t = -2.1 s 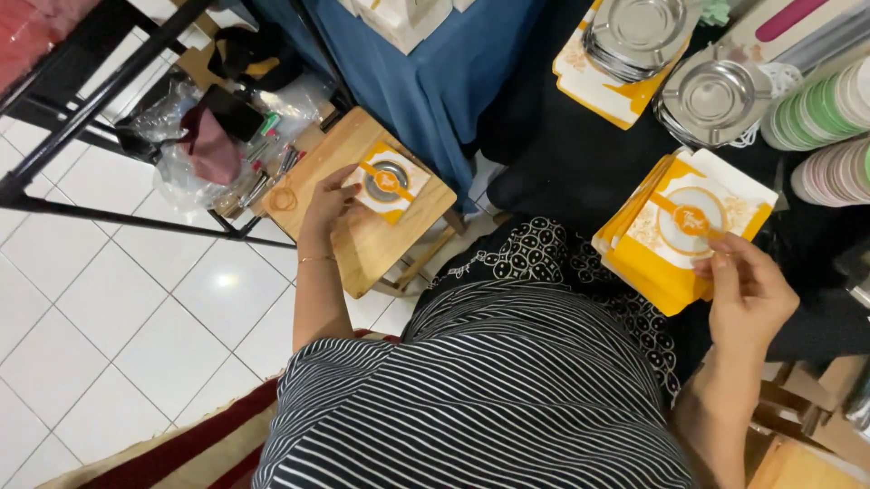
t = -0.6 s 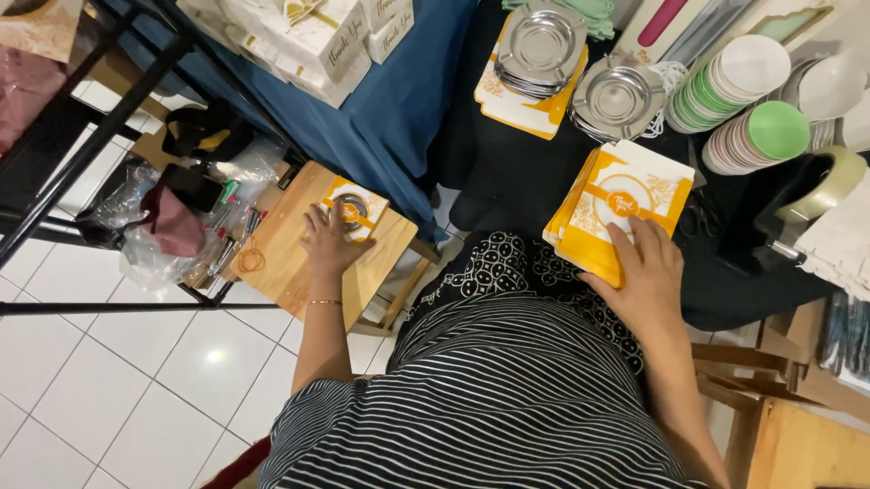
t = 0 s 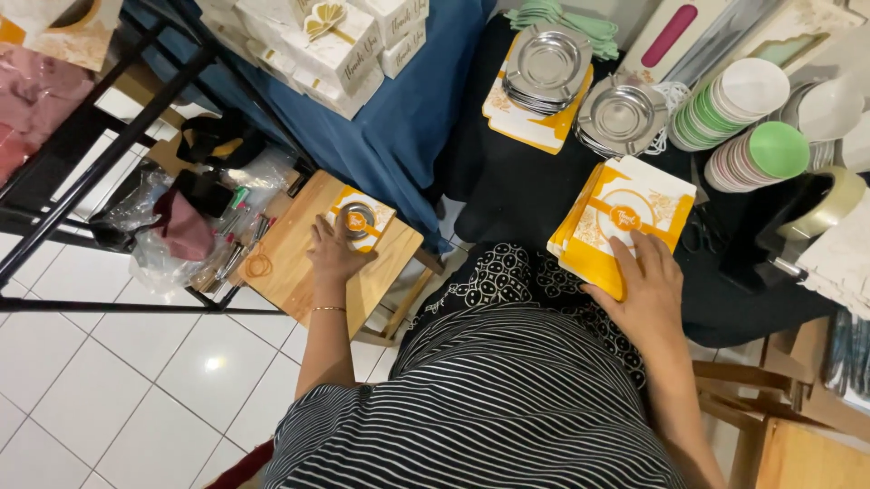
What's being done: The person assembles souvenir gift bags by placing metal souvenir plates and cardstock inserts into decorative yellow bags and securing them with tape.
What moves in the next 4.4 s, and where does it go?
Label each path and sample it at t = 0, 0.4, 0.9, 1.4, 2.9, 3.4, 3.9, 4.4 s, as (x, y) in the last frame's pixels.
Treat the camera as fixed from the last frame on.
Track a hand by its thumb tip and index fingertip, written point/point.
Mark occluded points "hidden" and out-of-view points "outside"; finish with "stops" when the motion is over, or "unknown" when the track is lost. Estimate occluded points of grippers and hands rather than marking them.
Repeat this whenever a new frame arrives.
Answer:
yellow and white gift box with round window: (627, 220) (627, 220) (629, 220) (645, 212) (660, 277) (636, 287) (624, 301) (620, 311)
left hand: (383, 256)/(344, 209) (382, 255)/(339, 207) (531, 231)/(535, 188) (595, 240)/(585, 172) (633, 267)/(626, 211) (604, 258)/(592, 196) (590, 271)/(590, 221) (577, 267)/(588, 245)
right hand: (586, 286)/(613, 240) (586, 285)/(614, 241) (631, 272)/(670, 242) (658, 263)/(694, 241) (682, 300)/(753, 263) (685, 310)/(730, 276) (700, 299)/(702, 270) (708, 297)/(689, 286)

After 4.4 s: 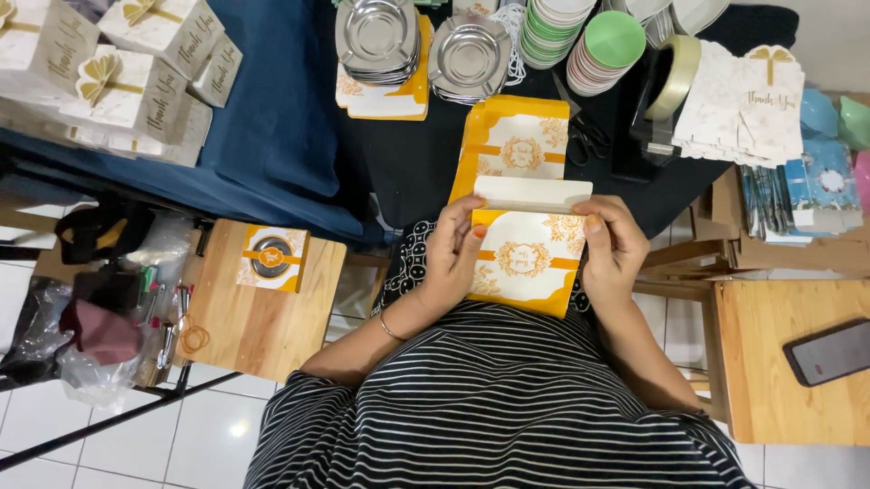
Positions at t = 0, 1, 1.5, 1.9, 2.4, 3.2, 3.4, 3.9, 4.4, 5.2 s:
yellow and white gift box with round window: (526, 254) (527, 263) (527, 265) (529, 266) (527, 267) (523, 267) (523, 269) (518, 261) (511, 185) (508, 180)
left hand: (474, 227)/(477, 201) (483, 217)/(499, 215) (496, 226)/(505, 218) (502, 226)/(510, 217) (500, 226)/(508, 216) (498, 223)/(506, 207) (498, 223)/(506, 213) (491, 214)/(498, 206) (478, 183)/(455, 138) (476, 177)/(468, 138)
right hand: (592, 213)/(575, 207) (573, 222)/(566, 211) (572, 217)/(564, 208) (563, 213)/(558, 214) (538, 209)/(528, 212) (547, 238)/(547, 214) (548, 236)/(544, 221) (552, 227)/(545, 213) (542, 231)/(521, 223) (570, 168)/(585, 136)

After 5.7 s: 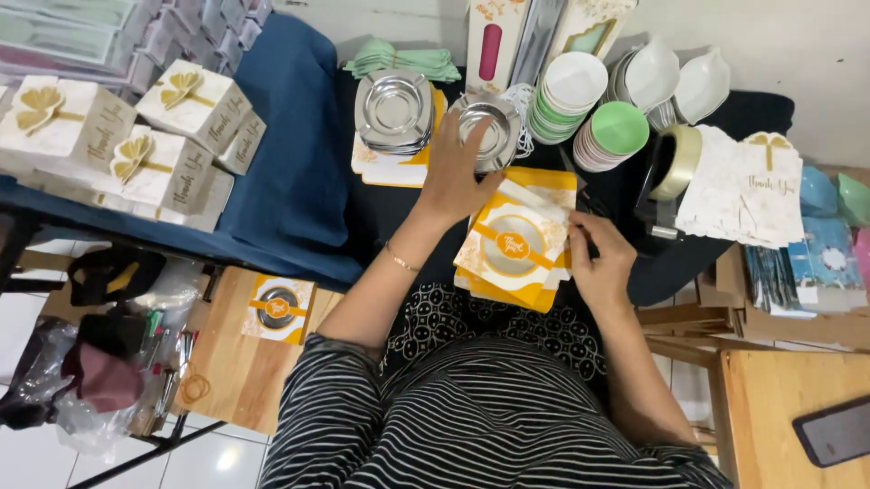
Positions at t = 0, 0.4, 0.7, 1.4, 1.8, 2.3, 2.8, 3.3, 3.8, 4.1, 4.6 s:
round metal souvenir plate: (485, 130) (495, 118) (502, 113) (586, 187) (579, 179) (551, 197) (521, 253) stops
left hand: (499, 175)/(489, 117) (522, 139)/(495, 89) (524, 139)/(501, 72) (546, 242)/(522, 148) (494, 284)/(466, 215) (489, 274)/(472, 230) (489, 255)/(487, 228) (494, 244)/(471, 206) (485, 234)/(477, 206) (486, 234)/(476, 204) (489, 238)/(480, 210)
right hand: (574, 226)/(570, 215) (578, 226)/(571, 216) (581, 228)/(574, 219) (631, 202)/(642, 183) (622, 193)/(628, 182) (592, 202)/(594, 182) (588, 223)/(590, 204) (567, 231)/(582, 214) (568, 231)/(584, 212) (584, 221)/(579, 208) (566, 225)/(550, 215)

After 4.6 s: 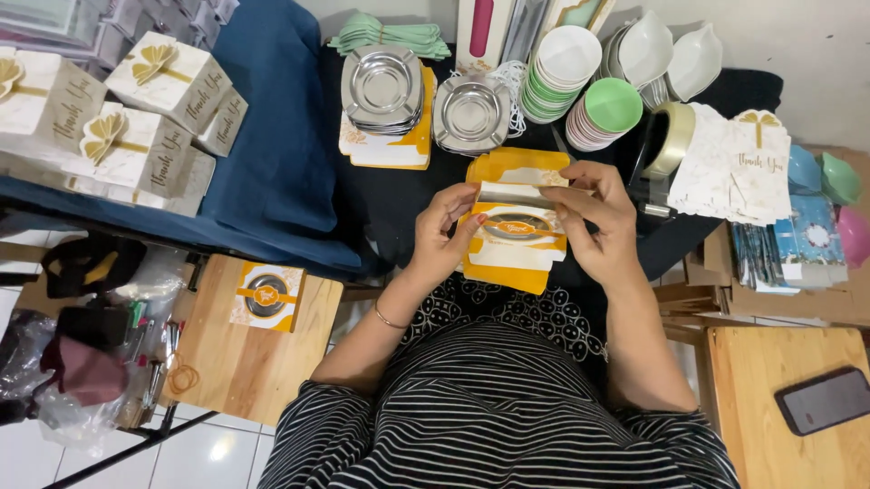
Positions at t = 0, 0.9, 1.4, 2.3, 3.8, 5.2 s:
yellow and white gift box with round window: (517, 221) (511, 222) (511, 222) (523, 221) (520, 221) (532, 202)
round metal souvenir plate: (515, 225) (510, 228) (510, 228) (524, 228) (517, 228) (528, 205)
left hand: (483, 216)/(474, 187) (479, 201)/(467, 178) (486, 204)/(488, 191) (484, 194)/(494, 190) (491, 203)/(500, 202) (489, 204)/(472, 148)
right hand: (563, 200)/(546, 190) (534, 195)/(529, 195) (511, 175)/(516, 174) (572, 203)/(584, 190) (558, 204)/(555, 201) (564, 212)/(612, 165)

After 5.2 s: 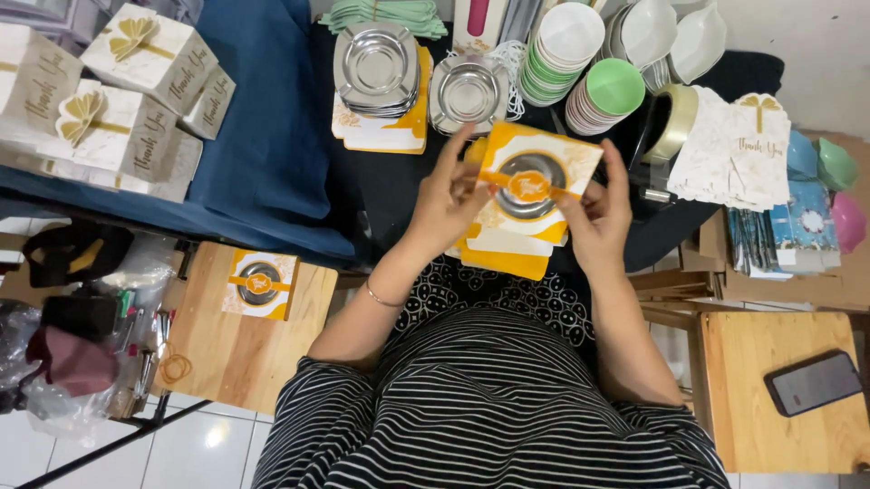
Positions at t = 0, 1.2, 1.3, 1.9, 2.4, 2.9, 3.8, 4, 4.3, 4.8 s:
yellow and white gift box with round window: (531, 183) (227, 294) (227, 296) (234, 289) (247, 296) stops
round metal souvenir plate: (529, 186) (237, 284) (236, 287) (241, 284) (244, 292) (247, 302) stops
yellow and white gift box with round window: (508, 239) (508, 239) (508, 239) (508, 239) (508, 239) (524, 204) (518, 221) (511, 228) (508, 229) (512, 236)
left hand: (486, 187)/(469, 128) (254, 281)/(202, 268) (285, 288)/(222, 260) (290, 294)/(238, 258) (299, 287)/(235, 258) (482, 230)/(472, 183) (480, 224)/(446, 168) (488, 230)/(455, 177) (467, 224)/(447, 176) (463, 226)/(449, 179)
right hand: (562, 195)/(612, 146) (557, 187)/(560, 160) (557, 188)/(560, 161) (571, 188)/(569, 170) (585, 207)/(582, 187) (565, 211)/(577, 188) (558, 237)/(582, 197) (538, 246)/(560, 204) (552, 243)/(570, 207) (563, 236)/(580, 209)

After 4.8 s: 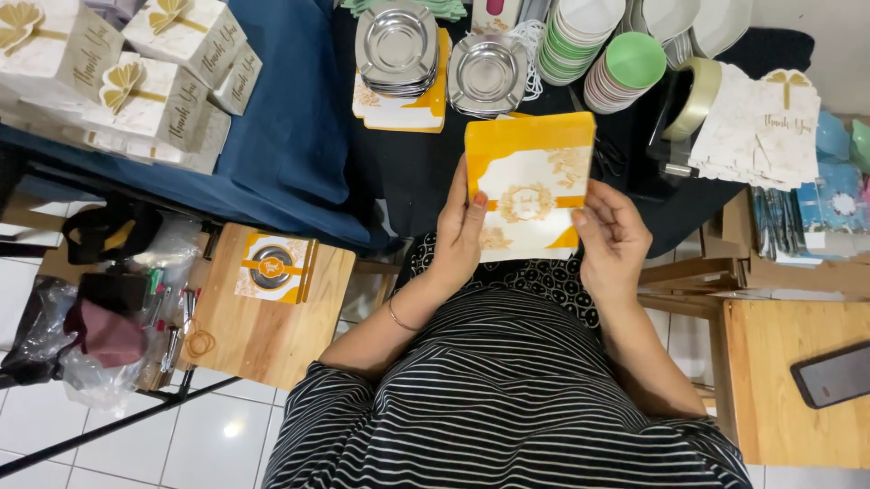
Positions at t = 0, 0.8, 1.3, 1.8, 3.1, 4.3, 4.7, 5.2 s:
yellow and white gift box with round window: (529, 193) (556, 203) (569, 204) (521, 185) (547, 239) (529, 272) (586, 277) (548, 209)
left hand: (480, 197)/(467, 152) (498, 226)/(489, 175) (516, 235)/(496, 174) (470, 185)/(453, 142) (483, 242)/(511, 215) (524, 248)/(539, 216) (520, 239)/(531, 198) (478, 217)/(514, 173)
right hand: (580, 210)/(597, 183) (580, 213)/(608, 175) (608, 206)/(615, 170) (591, 231)/(615, 193) (593, 238)/(613, 198) (557, 281)/(556, 275) (635, 298)/(638, 286) (586, 227)/(631, 168)

